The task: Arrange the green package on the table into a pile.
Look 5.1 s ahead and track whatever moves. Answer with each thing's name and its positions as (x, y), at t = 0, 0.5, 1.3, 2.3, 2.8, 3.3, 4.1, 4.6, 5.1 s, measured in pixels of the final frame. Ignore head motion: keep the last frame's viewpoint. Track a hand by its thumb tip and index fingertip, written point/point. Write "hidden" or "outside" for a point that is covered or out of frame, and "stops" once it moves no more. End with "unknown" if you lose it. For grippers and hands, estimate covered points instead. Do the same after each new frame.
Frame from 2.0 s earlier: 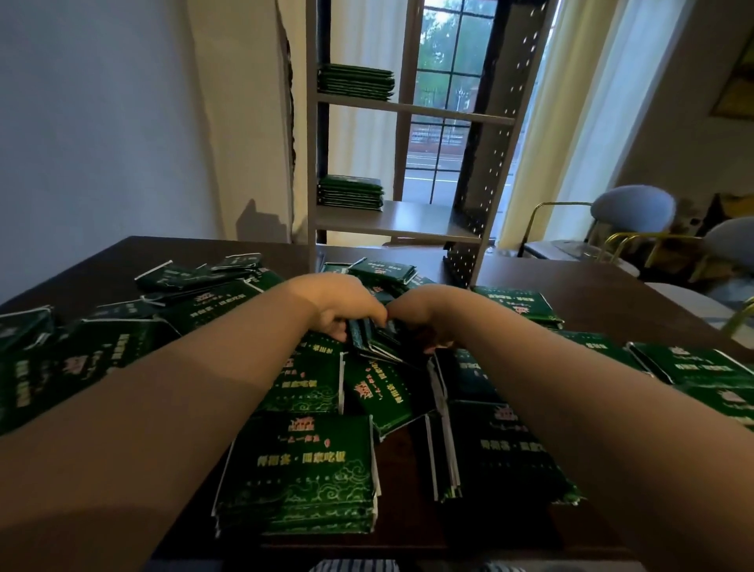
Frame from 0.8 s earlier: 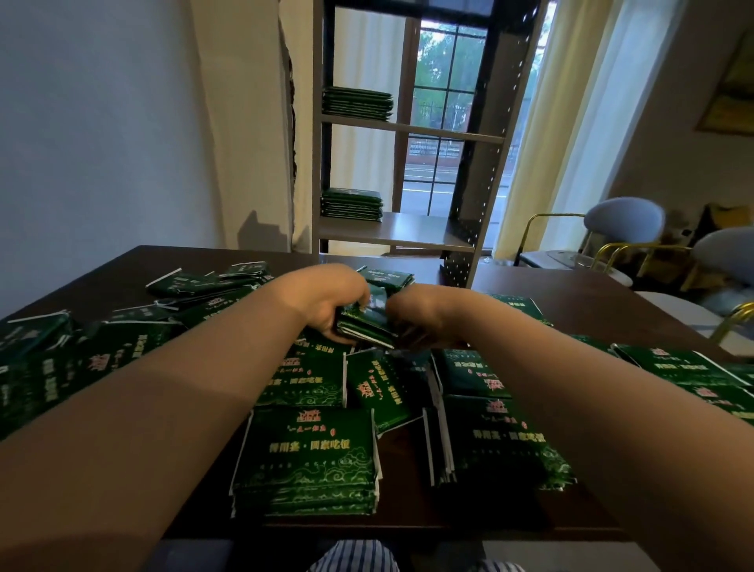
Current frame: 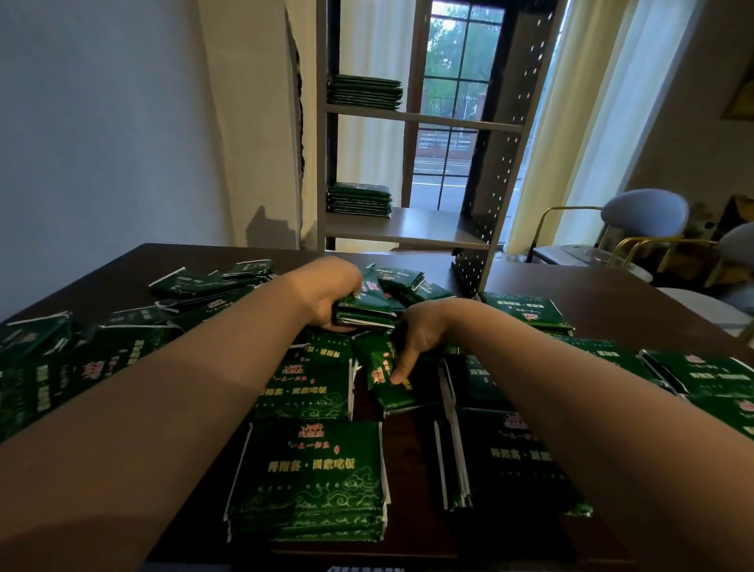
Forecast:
stack of green packets: (369, 305) (350, 278) (392, 289) (403, 292) (414, 333) (417, 338) stops
left hand: (353, 297)/(357, 291) (337, 267)/(345, 263) (380, 276)/(394, 275) (387, 282)/(384, 281) (402, 325)/(397, 318) (409, 328)/(401, 323) (363, 269)/(368, 274) (373, 281)/(367, 291) (369, 276)/(366, 274)
right hand: (390, 384)/(395, 351) (443, 285)/(435, 280) (397, 287)/(388, 293) (430, 286)/(436, 289) (453, 312)/(447, 326) (441, 315)/(452, 324) (424, 277)/(423, 283) (394, 282)/(413, 279) (395, 289)/(406, 285)

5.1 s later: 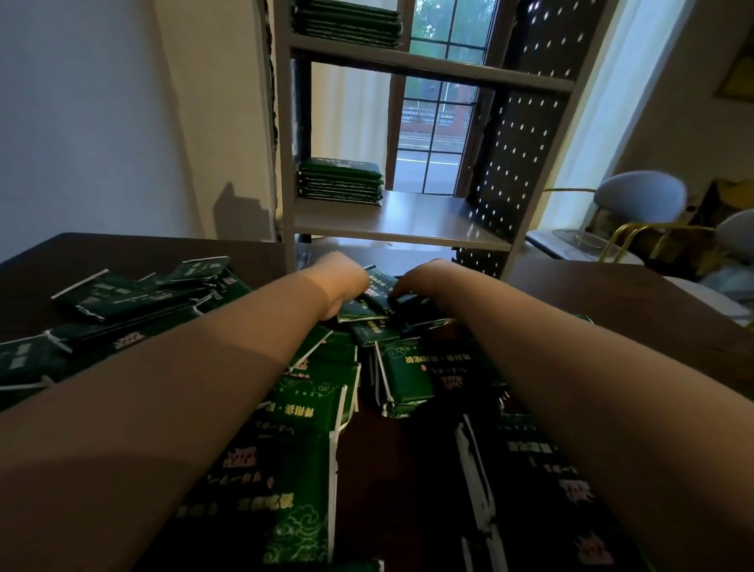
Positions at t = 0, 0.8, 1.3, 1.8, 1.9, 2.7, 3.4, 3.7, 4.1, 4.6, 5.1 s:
stack of green packets: (379, 295) (388, 282) (382, 282) (376, 293) (378, 293) (381, 283) (443, 350) (434, 479) (440, 528) (425, 500) (419, 510)
left hand: (355, 283)/(352, 279) (355, 290)/(327, 258) (373, 264)/(373, 262) (361, 307)/(335, 241) (363, 313)/(352, 248) (363, 299)/(356, 250) (404, 290)/(381, 267) (427, 433)/(386, 400) (404, 453)/(392, 463) (383, 433)/(403, 433) (383, 403)/(398, 409)
right hand: (390, 299)/(403, 293) (431, 272)/(425, 270) (388, 275)/(383, 281) (398, 299)/(387, 265) (395, 303)/(381, 265) (396, 302)/(394, 271) (430, 347)/(440, 328) (428, 428)/(431, 454) (443, 459)/(442, 509) (426, 467)/(425, 462) (445, 430)/(443, 473)

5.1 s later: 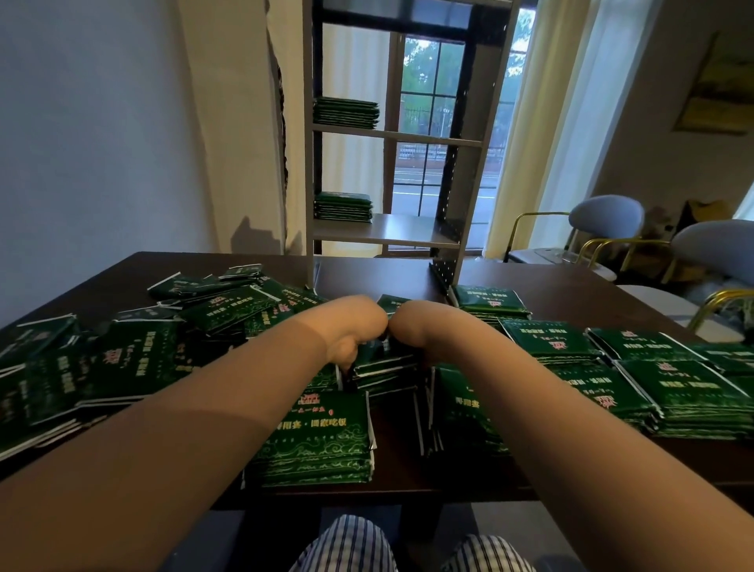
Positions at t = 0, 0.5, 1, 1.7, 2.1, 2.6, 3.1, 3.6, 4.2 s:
stack of green packets: (230, 310) (230, 310) (230, 310) (230, 310) (230, 310) (233, 302) (237, 294) (246, 292) (248, 282)
left hand: (369, 326)/(378, 333) (393, 311)/(387, 317) (393, 301)/(392, 315) (285, 314)/(265, 269) (260, 323)/(239, 278) (256, 336)/(227, 291) (254, 321)/(238, 298) (269, 311)/(251, 304) (252, 285)/(252, 274)
right hand: (400, 329)/(396, 340) (385, 345)/(385, 341) (382, 342)/(376, 334) (316, 306)/(339, 269) (282, 315)/(308, 282) (238, 318)/(285, 300) (245, 318)/(267, 308) (250, 302)/(261, 306) (257, 300)/(264, 295)

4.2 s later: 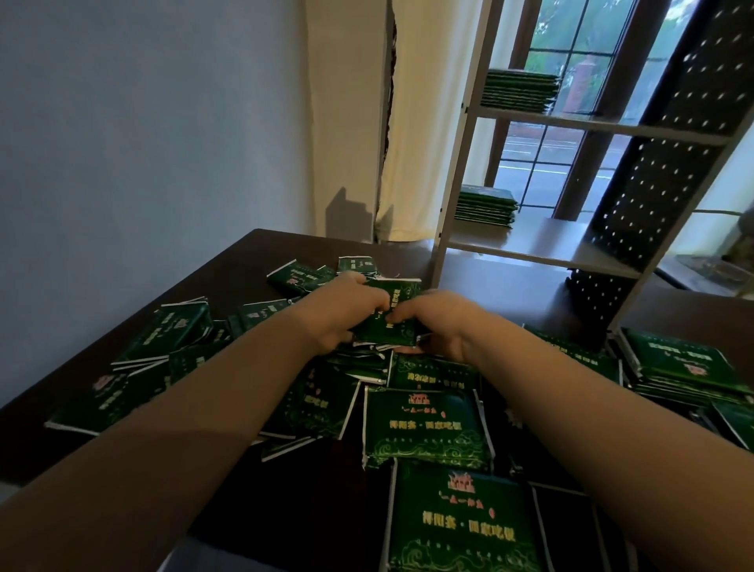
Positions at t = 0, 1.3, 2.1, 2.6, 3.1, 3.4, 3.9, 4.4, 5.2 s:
stack of green packets: (390, 311) (359, 301) (370, 322) (389, 305) (410, 301) (414, 289) (431, 348) (425, 343) (449, 316)
left hand: (387, 307)/(383, 289) (333, 283)/(305, 264) (366, 307)/(349, 306) (363, 291)/(356, 289) (415, 281)/(425, 287) (410, 284)/(411, 270) (408, 370)/(411, 338) (413, 375)/(395, 311) (432, 310)/(431, 310)
right hand: (387, 323)/(392, 313) (363, 294)/(366, 300) (362, 316)/(376, 320) (375, 303)/(382, 308) (397, 294)/(392, 287) (419, 310)/(422, 283) (452, 357)/(432, 317) (448, 374)/(424, 314) (468, 307)/(465, 308)

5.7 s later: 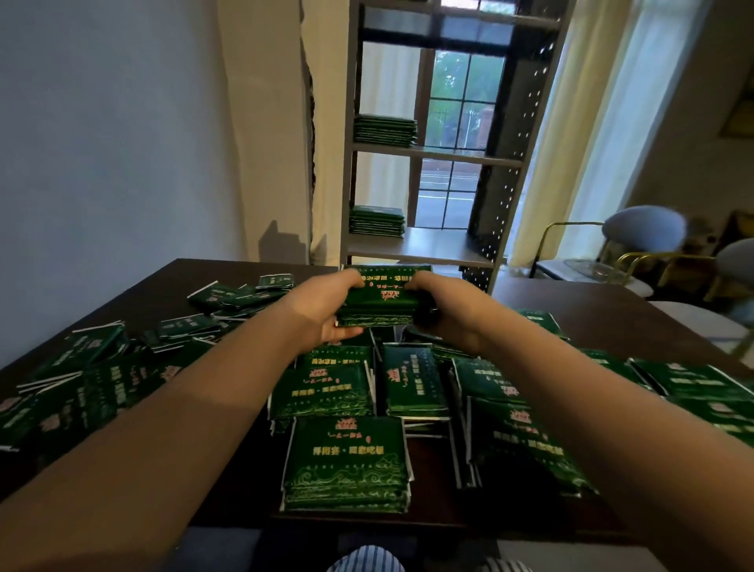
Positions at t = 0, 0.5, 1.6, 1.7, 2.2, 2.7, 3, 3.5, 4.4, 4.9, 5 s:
stack of green packets: (384, 296) (407, 278) (408, 300) (403, 299) (412, 299) stops
stack of green packets: (338, 355) (338, 355) (338, 355) (338, 355) (334, 351) (333, 350) (334, 343) (322, 328) (328, 333) (334, 330) (335, 337)
left hand: (366, 286)/(367, 287) (391, 270)/(387, 275) (399, 291)/(387, 299) (390, 287)/(379, 293) (320, 361)/(337, 306) (316, 366)/(330, 313) (319, 355)/(324, 321) (303, 319)/(273, 294) (320, 341)/(292, 289) (322, 355)/(317, 302) (316, 364)/(315, 312)
right hand: (406, 288)/(402, 292) (430, 272)/(429, 278) (428, 295)/(436, 299) (418, 292)/(431, 288) (334, 367)/(337, 324) (328, 364)/(336, 319) (330, 349)/(335, 305) (324, 321)/(347, 303) (326, 343)/(341, 316) (343, 347)/(340, 301) (343, 357)/(340, 311)

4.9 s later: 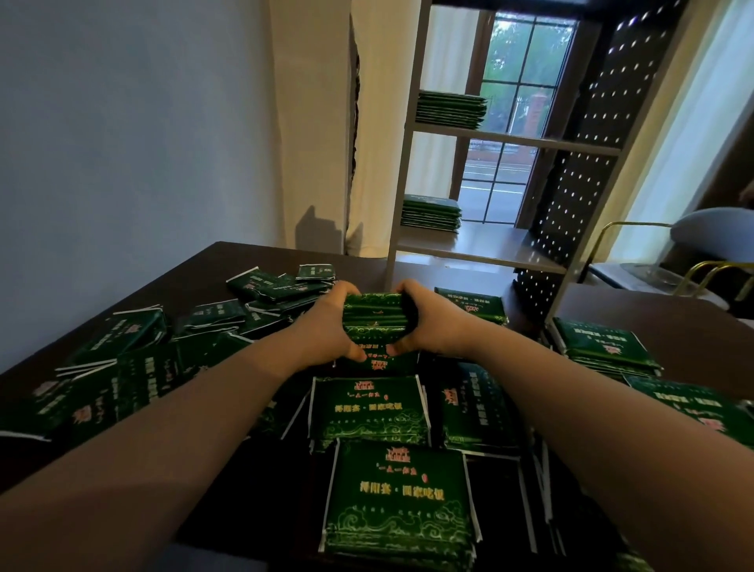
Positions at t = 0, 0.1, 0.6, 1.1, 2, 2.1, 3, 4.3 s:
stack of green packets: (376, 330) (376, 338) (375, 333) (373, 337) (379, 343) (380, 344) (383, 346) (388, 339)
left hand: (366, 362)/(363, 301) (359, 370)/(359, 312) (355, 360)/(358, 308) (351, 360)/(356, 310) (357, 335)/(352, 334) (360, 338)/(353, 335) (369, 338)/(362, 337) (223, 390)/(208, 346)
right hand: (390, 356)/(389, 302) (390, 366)/(387, 313) (398, 357)/(390, 315) (403, 352)/(393, 319) (399, 322)/(405, 340) (398, 323)/(405, 335) (409, 324)/(412, 336) (232, 384)/(280, 373)

